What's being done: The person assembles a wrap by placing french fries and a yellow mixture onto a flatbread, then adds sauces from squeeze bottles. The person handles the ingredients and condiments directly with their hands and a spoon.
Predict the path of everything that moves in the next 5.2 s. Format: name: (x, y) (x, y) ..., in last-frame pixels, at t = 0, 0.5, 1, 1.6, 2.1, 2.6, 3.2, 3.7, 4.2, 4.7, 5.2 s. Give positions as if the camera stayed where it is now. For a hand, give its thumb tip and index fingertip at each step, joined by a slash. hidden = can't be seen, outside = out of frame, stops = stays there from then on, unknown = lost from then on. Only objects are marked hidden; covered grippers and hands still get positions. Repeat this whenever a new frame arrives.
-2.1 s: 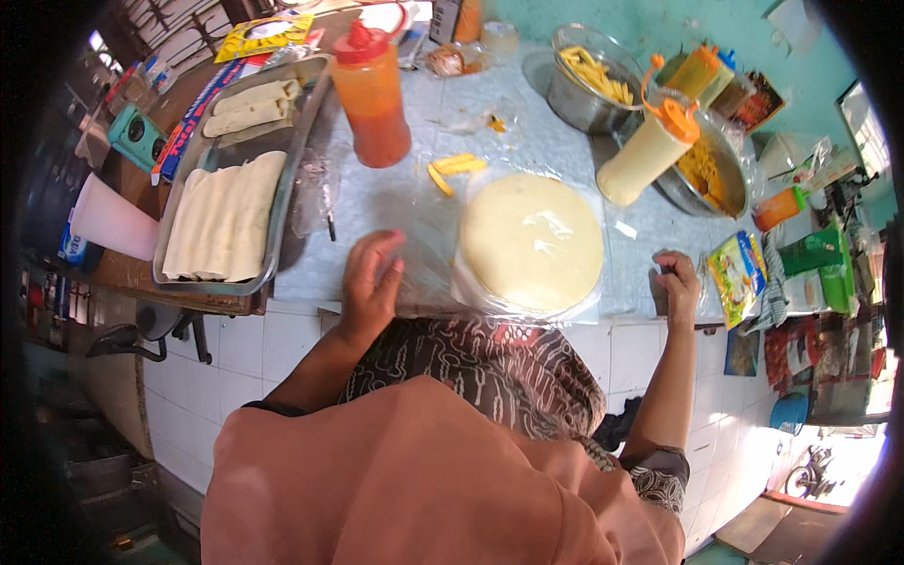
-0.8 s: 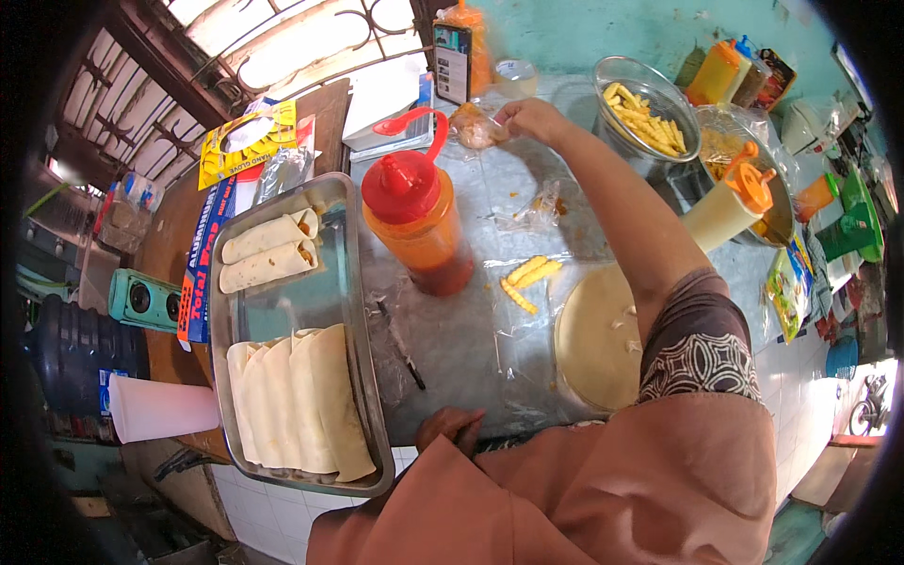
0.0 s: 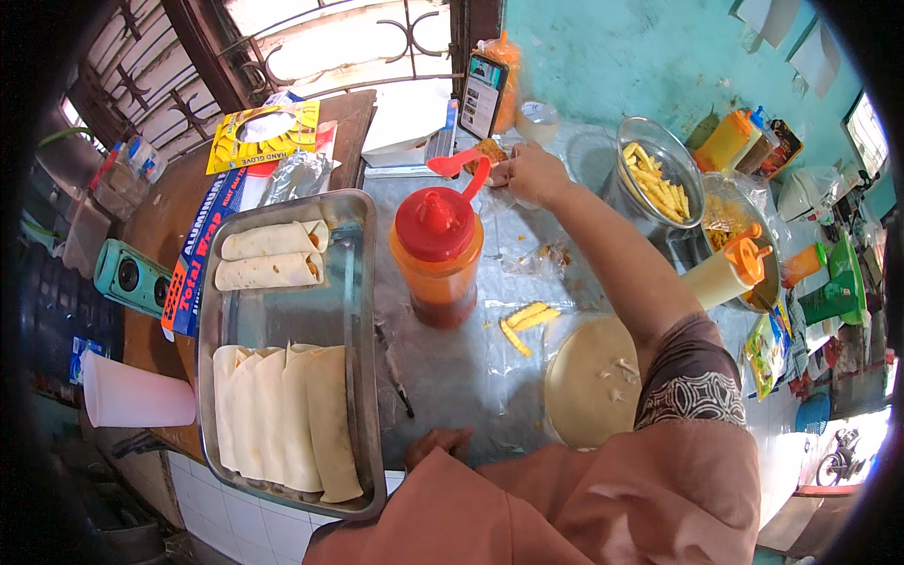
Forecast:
right hand: (503, 189)/(497, 180) (505, 197)/(492, 184) (497, 201)/(494, 185) (491, 202)/(492, 192) (508, 184)/(501, 177) (505, 190)/(502, 180) (522, 186)/(521, 183) (514, 194)/(511, 184) (518, 193)/(516, 188) (514, 196)/(513, 190) (530, 180)/(532, 175)

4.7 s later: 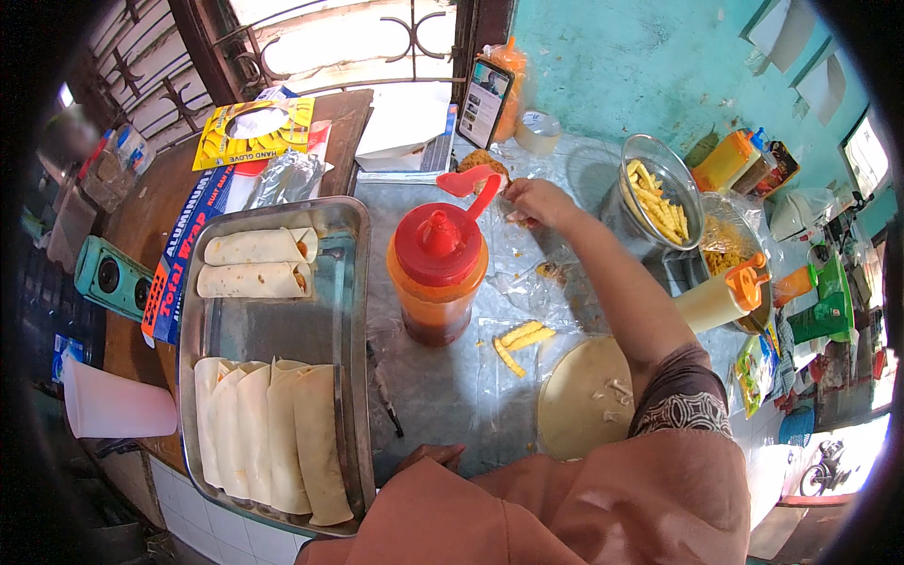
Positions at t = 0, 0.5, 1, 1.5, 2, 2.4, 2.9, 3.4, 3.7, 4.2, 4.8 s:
small morsel of chicken: hidden hidden hidden hidden (515, 214) (550, 196) hidden hidden hidden hidden hidden
clear plastic chicken wrapper: (520, 219) (520, 219) (520, 219) (520, 219) (520, 219) (520, 219) (520, 219) (520, 219) (521, 194) (484, 161) (492, 169)
left hand: (454, 470)/(465, 453) (458, 465)/(467, 447) (467, 450)/(473, 432) (470, 438)/(475, 421) (471, 432)/(474, 414) (469, 426)/(473, 409) (456, 433)/(456, 415) (459, 437)/(458, 421) (458, 453)/(456, 437) (460, 452)/(458, 438) (438, 453)/(433, 444)
right hand: (511, 208)/(509, 201) (528, 192)/(530, 187) (536, 191)/(541, 186) (530, 201)/(527, 192) (524, 215)/(522, 215) (570, 206)/(553, 201) outside (541, 216)/(532, 198) (532, 195)/(535, 186) (486, 140)/(487, 133) (660, 368)/(622, 277)

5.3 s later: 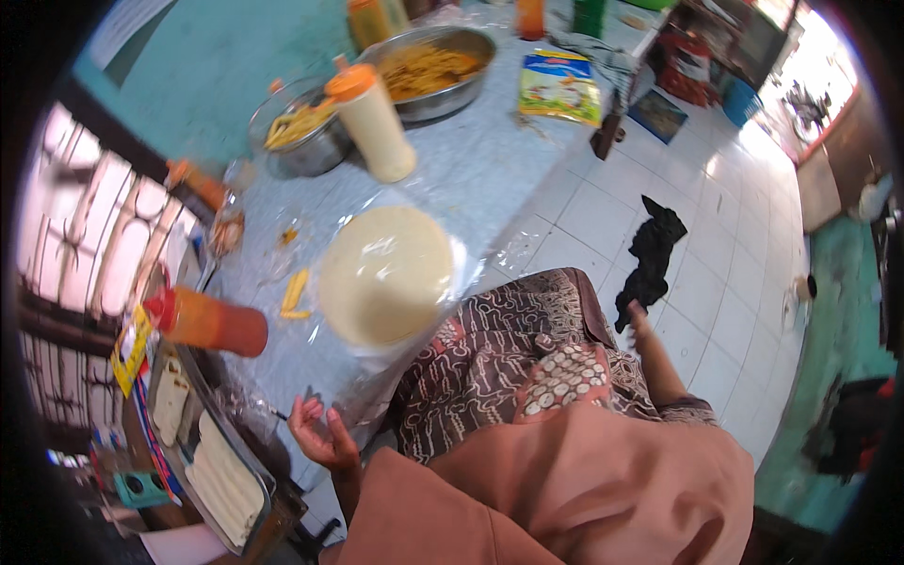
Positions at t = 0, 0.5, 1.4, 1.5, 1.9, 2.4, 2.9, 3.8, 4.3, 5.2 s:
clear plastic scrap with crumbs: (287, 240) (287, 240) (287, 240) (287, 240) (287, 240) (287, 240) (287, 240) (287, 240) (287, 240) (302, 229)
left hand: (330, 409)/(300, 394) (332, 393)/(279, 380) (362, 429)/(334, 389) (357, 431)/(336, 392) (325, 441)/(321, 403) (349, 411)/(341, 375) (338, 366)/(343, 360) (336, 400)/(335, 389) (286, 301)/(274, 280) (299, 249)/(297, 232)
right hand: (632, 298)/(623, 304) (596, 326)/(584, 340) (549, 231)/(539, 240) (545, 229)/(536, 239) (541, 253)/(535, 265) (539, 271)/(544, 278) (459, 192)/(449, 186) (429, 204)/(419, 201) (390, 153)/(383, 124) (388, 175)/(370, 135)

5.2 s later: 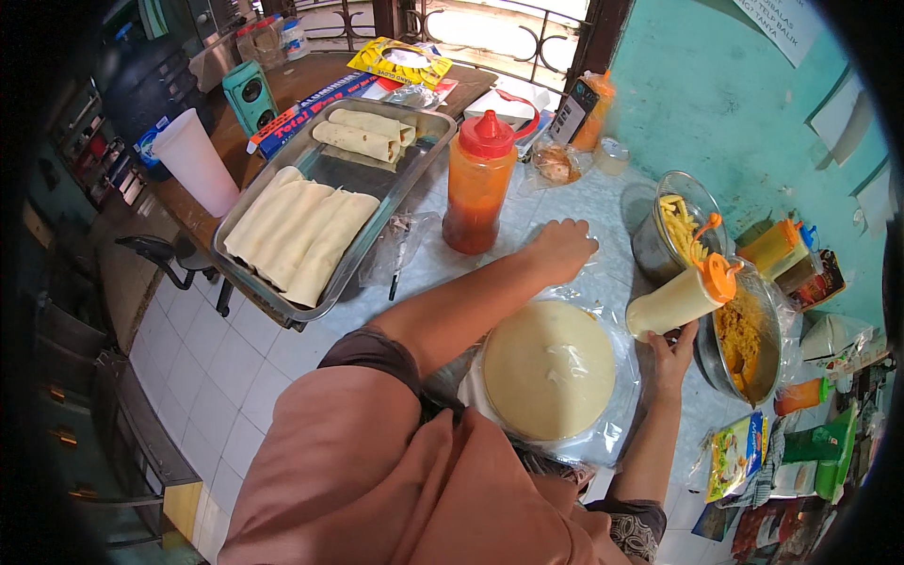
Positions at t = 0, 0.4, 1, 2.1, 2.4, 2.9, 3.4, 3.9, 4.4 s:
mayonnaise squeeze bottle with orange cap: (681, 298) (681, 298) (681, 298) (668, 282) (634, 240) (597, 205) stops
clear plastic scrap with crumbs: (590, 260) (562, 266) (668, 407) hidden hidden hidden hidden hidden hidden
left hand: (569, 258)/(584, 252) (560, 292)/(577, 240) (603, 453)/(648, 340) (436, 326)/(441, 288) (423, 307)/(423, 281) (426, 327)/(434, 307) (451, 347)/(462, 332) (451, 356)/(466, 340) (445, 345)/(457, 332)
right hand: (652, 334)/(684, 304) (661, 354)/(703, 321) (686, 412)/(700, 389) (641, 315)/(670, 293) (610, 276)/(640, 254) (616, 271)/(614, 252) (662, 340)/(666, 327) (676, 344)/(680, 335) (528, 287)/(523, 258)

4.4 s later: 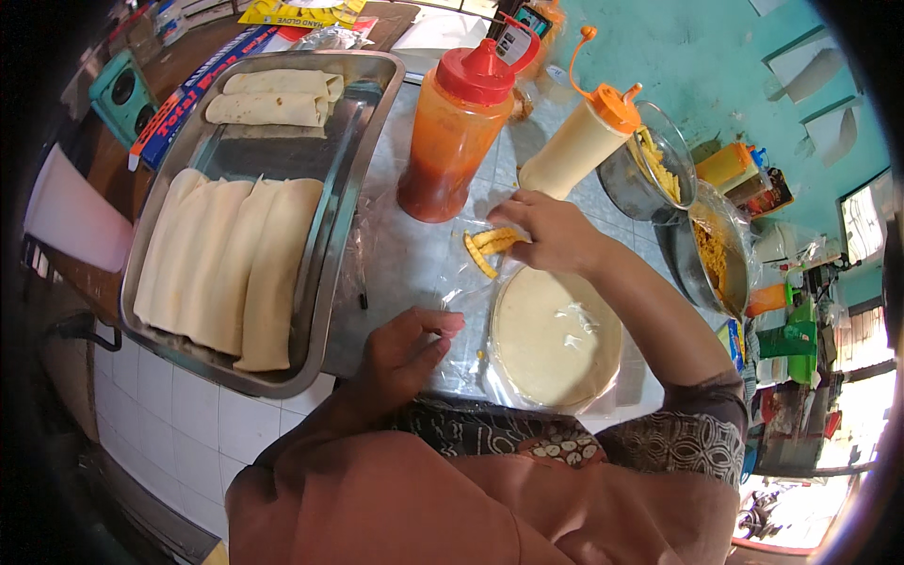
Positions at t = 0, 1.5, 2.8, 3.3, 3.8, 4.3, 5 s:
crinkle-cut french fry: (493, 236) (558, 305) (557, 304) (569, 308) (580, 312) stops
crinkle-cut french fry: (500, 246) (546, 325) (552, 346) stops
crinkle-cut french fry: (479, 257) (479, 257) (555, 281) (555, 296) (555, 308) stops
left hand: (444, 345)/(455, 326) (531, 309)/(539, 298) (535, 294)/(548, 271) (571, 350)/(606, 304) (535, 308)/(541, 298) (531, 314)/(540, 299) (528, 283)/(536, 257)
right hand: (511, 248)/(497, 216) (562, 334)/(565, 318) (630, 338)/(632, 319) (597, 341)/(603, 336) (594, 308)/(597, 306) (592, 322)/(595, 306) (665, 172)/(668, 171)

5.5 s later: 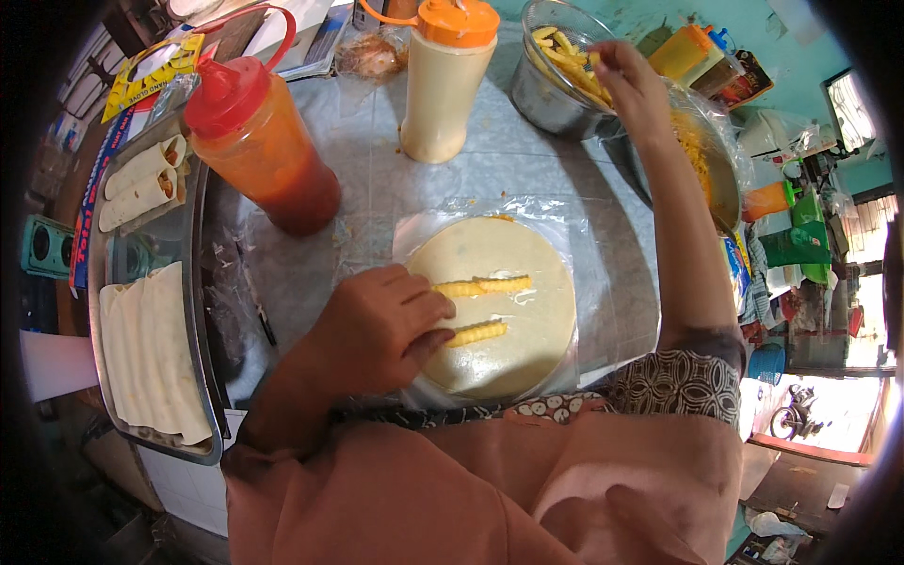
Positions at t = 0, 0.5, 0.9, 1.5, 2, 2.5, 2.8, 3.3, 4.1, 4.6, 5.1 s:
steel bowl of yellow mixture: (692, 158) (692, 158) (692, 158) (692, 158) (692, 163) (692, 183) (686, 220) stops
metal spoon: hidden (708, 211) (708, 211) (708, 211) (708, 211) (702, 234) (698, 285) (698, 285) (697, 258) (688, 270) (686, 282)
short crinkle-cut french fry: (595, 59) (526, 309) (522, 322) stops
left hand: (441, 337)/(443, 314) (453, 358)/(455, 335) (446, 349)/(447, 328) (443, 336)/(448, 303) (341, 208)/(336, 187) (324, 212)/(325, 196) (354, 210)/(353, 193) (328, 203)/(327, 186) (339, 218)/(339, 207) (345, 221)/(346, 208) (347, 219)/(349, 208)
right hand: (597, 65)/(590, 52) (548, 328)/(540, 298) (539, 331)/(534, 310) (720, 263)/(732, 254) (663, 218)/(675, 212) (654, 244)/(665, 239) (639, 328)/(660, 301) (692, 330)/(728, 307) (716, 301)/(713, 283) (711, 304)/(706, 289) (716, 311)/(711, 298)

